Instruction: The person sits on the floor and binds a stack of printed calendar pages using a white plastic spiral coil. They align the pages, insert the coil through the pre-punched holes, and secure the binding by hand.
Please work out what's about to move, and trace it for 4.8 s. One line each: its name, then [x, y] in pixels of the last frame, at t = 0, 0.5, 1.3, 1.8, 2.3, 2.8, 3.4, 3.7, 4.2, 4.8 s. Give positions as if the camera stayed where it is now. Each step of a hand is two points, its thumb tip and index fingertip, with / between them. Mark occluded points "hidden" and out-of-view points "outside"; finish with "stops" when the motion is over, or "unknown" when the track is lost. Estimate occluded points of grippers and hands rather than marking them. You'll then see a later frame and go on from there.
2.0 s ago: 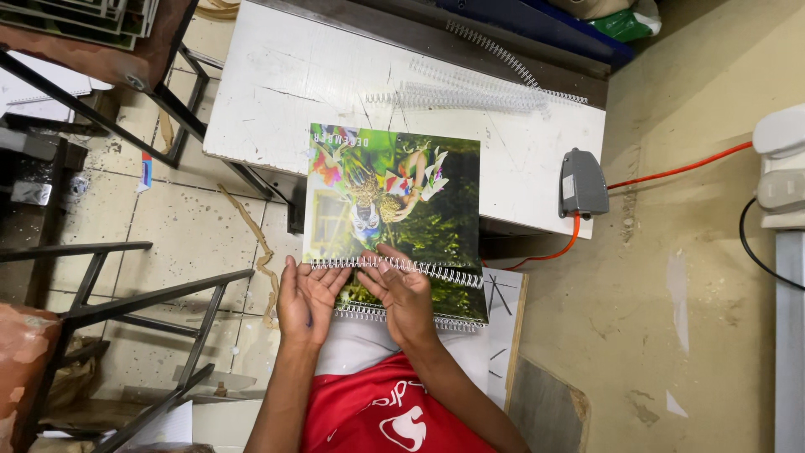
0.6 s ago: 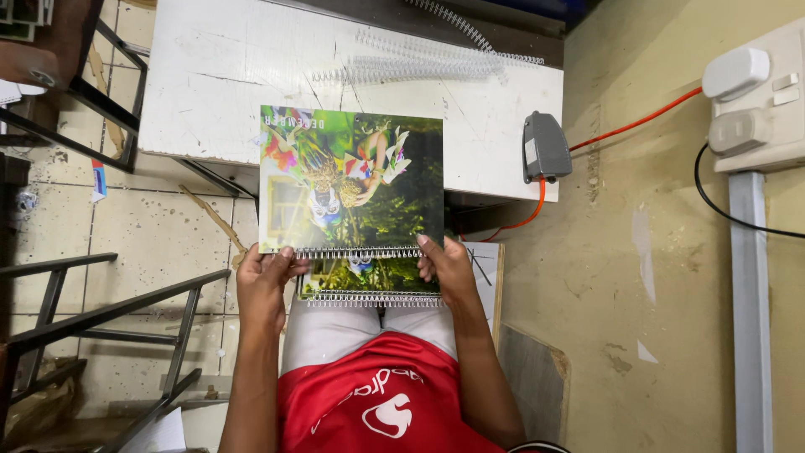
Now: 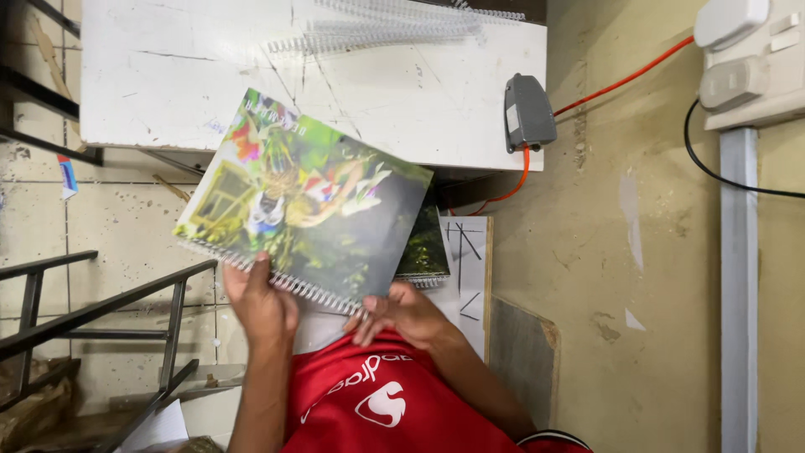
colourful printed calendar: [306, 201] [382, 296] [332, 280] stops
colourful printed calendar: hidden hidden hidden outside outside [268, 241] [285, 248] [268, 269] [296, 221] [296, 227]
white punched calendar page: hidden hidden hidden hidden hidden hidden hidden [318, 250] [423, 197] [306, 237]
white spiral binding coil: [283, 282] [340, 229] [355, 174] stops
left hand: [280, 244]/[273, 233] [323, 272]/[323, 243] outside outside [35, 99]/[14, 90] [193, 261]/[191, 251] [218, 266]/[227, 269] [243, 264]/[254, 254] [239, 242]/[244, 236] [231, 245]/[231, 232]
right hand: [366, 304]/[354, 305] [448, 276]/[447, 253] [387, 296]/[378, 309] [392, 282]/[381, 292] [268, 165]/[223, 160] [344, 236]/[332, 226] [358, 244]/[329, 230] [351, 245]/[323, 226] [475, 223]/[451, 214] [376, 210]/[384, 181]

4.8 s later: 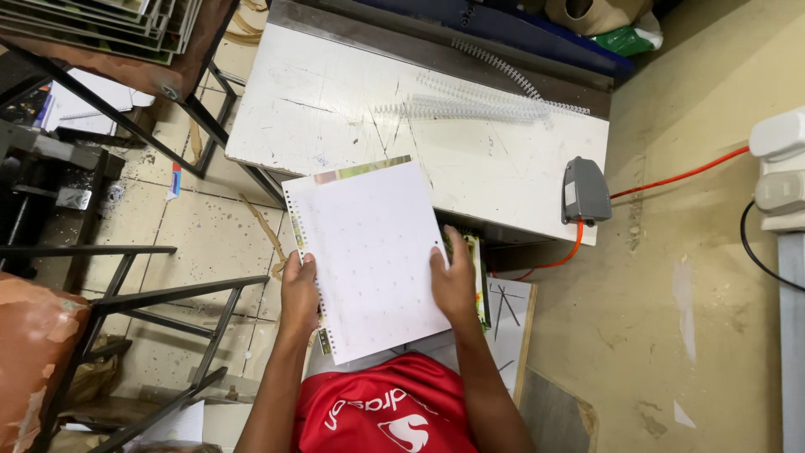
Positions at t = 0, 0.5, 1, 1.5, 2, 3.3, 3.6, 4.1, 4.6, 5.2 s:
colourful printed calendar: [365, 252] [409, 320] [426, 185] [449, 142] [453, 146] [436, 199] stops
white punched calendar page: [371, 262] [410, 320] hidden hidden hidden hidden hidden hidden hidden hidden
left hand: [308, 256]/[309, 247] [378, 286]/[386, 281] [292, 188]/[329, 164] [389, 142]/[382, 126] [392, 153]/[384, 132] [384, 213]/[381, 209] [358, 208]/[360, 211] [375, 175]/[375, 162] [401, 121]/[404, 108] [425, 82]/[424, 73]
right hand: [438, 249]/[448, 226] [454, 247]/[478, 182] [519, 206]/[520, 197] [501, 182]/[522, 161] [506, 177]/[523, 161] [556, 117]/[549, 94] [565, 111]/[562, 101] [554, 128]/[547, 110] [491, 140]/[490, 127] [495, 138]/[495, 125]

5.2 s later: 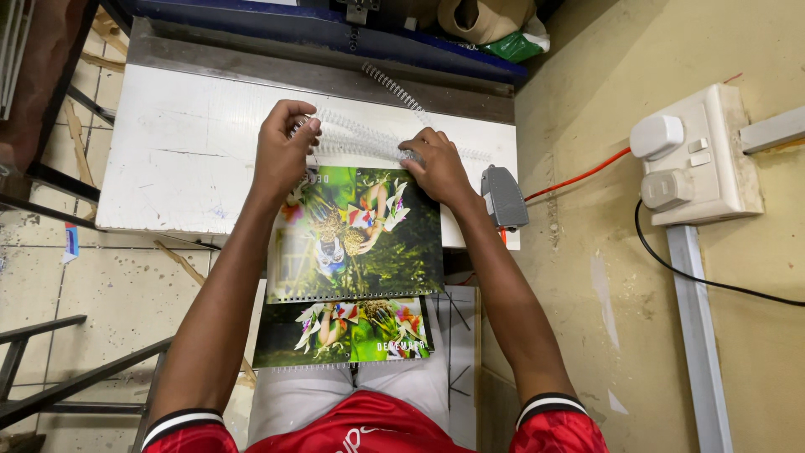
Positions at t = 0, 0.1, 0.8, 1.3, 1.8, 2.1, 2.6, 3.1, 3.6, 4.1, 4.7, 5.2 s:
white spiral binding coil: hidden hidden hidden [343, 129] [339, 125] [338, 123] [340, 128] [314, 151] [370, 329] [354, 297] stops
left hand: [314, 121]/[311, 111] [318, 118]/[309, 105] [363, 165]/[362, 155] [364, 164]/[361, 157] [372, 167]/[363, 152] [369, 167]/[365, 158] [372, 167]/[366, 154] [333, 166]/[338, 142] [237, 318]/[245, 307] [278, 307]/[287, 305] stops
right hand: [404, 162]/[402, 149] [404, 160]/[402, 150] [409, 153]/[409, 147] [407, 174]/[402, 160] [402, 170]/[397, 158] [403, 166]/[400, 156] [409, 162]/[405, 147] [382, 227]/[377, 211] [334, 343]/[334, 334] [306, 307]/[300, 321] [330, 301]/[329, 318] [341, 305]/[342, 314]

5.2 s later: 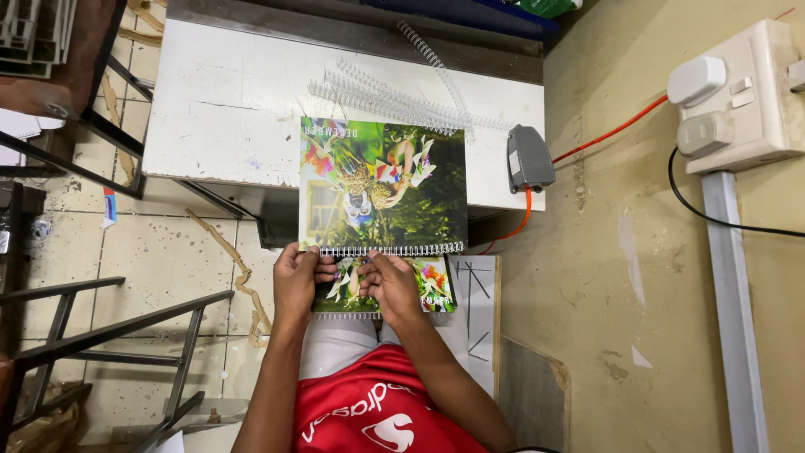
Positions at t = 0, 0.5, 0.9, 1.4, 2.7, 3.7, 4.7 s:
colourful printed calendar: [382, 186] [383, 187] [386, 188] [387, 188] [375, 255] [273, 263] [273, 263]
colourful printed calendar: hidden hidden hidden hidden hidden outside [304, 244]
white spiral binding coil: [384, 250] [383, 250] [385, 249] [387, 252] [378, 310] [374, 319] [374, 319]
left hand: [316, 250]/[317, 249] [311, 245]/[312, 248] [327, 250]/[320, 244] [316, 244]/[314, 242] [307, 316]/[315, 302] outside [291, 352]/[307, 331]
right hand: [372, 251]/[372, 261] [452, 246]/[450, 256] [448, 243]/[448, 249] [455, 244]/[452, 247] [447, 317]/[447, 302] [448, 312]/[443, 301] [362, 211]/[356, 180]

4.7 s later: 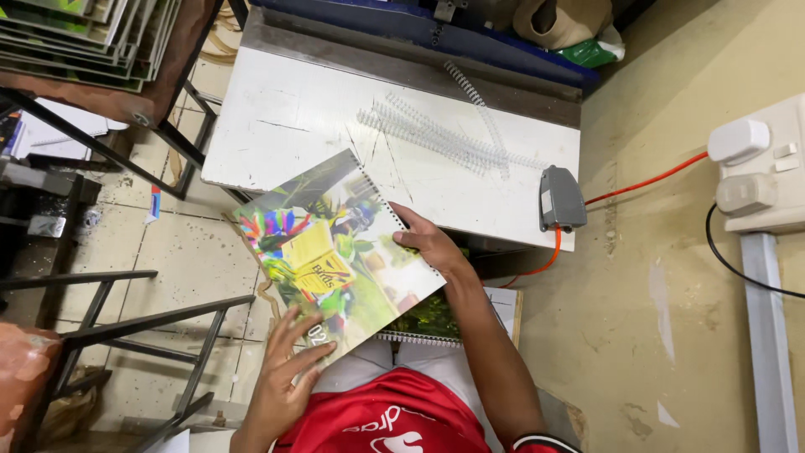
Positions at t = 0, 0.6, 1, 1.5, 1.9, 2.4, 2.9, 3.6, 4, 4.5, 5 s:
colourful printed calendar: [337, 258] [351, 291] [361, 312] [418, 325] [412, 330] [394, 389] [397, 312] [389, 259] [401, 236] [401, 170] [400, 170]
white punched calendar page: hidden hidden [419, 296] [466, 267] [674, 339] [402, 276] [400, 325] [475, 218] hidden hidden hidden
left hand: [315, 361]/[332, 342] [294, 300]/[296, 285] [308, 309]/[315, 295] [372, 303]/[380, 290] [357, 312]/[362, 297] [341, 308]/[351, 294] [341, 299]/[348, 282] [334, 271]/[332, 254] [351, 255]/[347, 232] [356, 180]/[339, 151] [340, 177]/[322, 149]
right hand: [395, 231]/[390, 201] [431, 287]/[408, 268] [431, 305]/[408, 303] [518, 360]/[508, 335] [694, 363]/[711, 325] [461, 329]/[467, 296] [464, 321]/[469, 284] [424, 311]/[408, 291] [490, 248]/[493, 227] [471, 207]/[480, 191] [474, 195]/[486, 176]

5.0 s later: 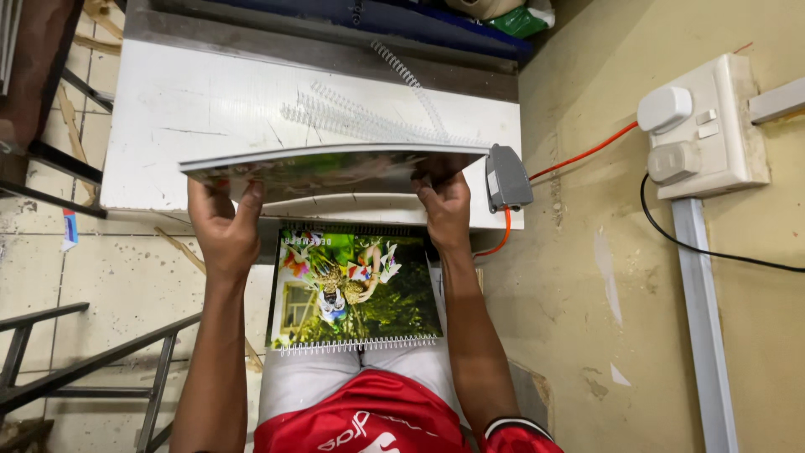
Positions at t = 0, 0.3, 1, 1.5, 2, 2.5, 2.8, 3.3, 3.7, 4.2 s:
colourful printed calendar: [333, 172] [335, 173] [301, 233] [295, 246] [297, 248] [296, 252] [296, 254] [293, 252] [295, 251] [334, 175]
bunch of white spiral coils: [365, 122] [365, 122] [365, 122] [355, 105] [355, 114] [375, 72] [365, 10] [311, 95] [309, 95] [343, 80]
left hand: [264, 191]/[236, 162] [270, 201]/[243, 169] [253, 277]/[240, 259] [244, 287]/[235, 266] [247, 291]/[238, 268] [246, 295]/[238, 272] [245, 297]/[237, 274] [243, 296]/[234, 272] [247, 291]/[239, 272] [253, 235]/[239, 227]
right hand: [418, 188]/[428, 168] [417, 193]/[424, 170] [421, 168]/[423, 165] [407, 111]/[412, 108] [400, 132]/[402, 132] [406, 97]/[415, 85] [403, 61]/[410, 43] [386, 148]/[360, 122] [366, 120]/[353, 109] [390, 93]/[394, 78]

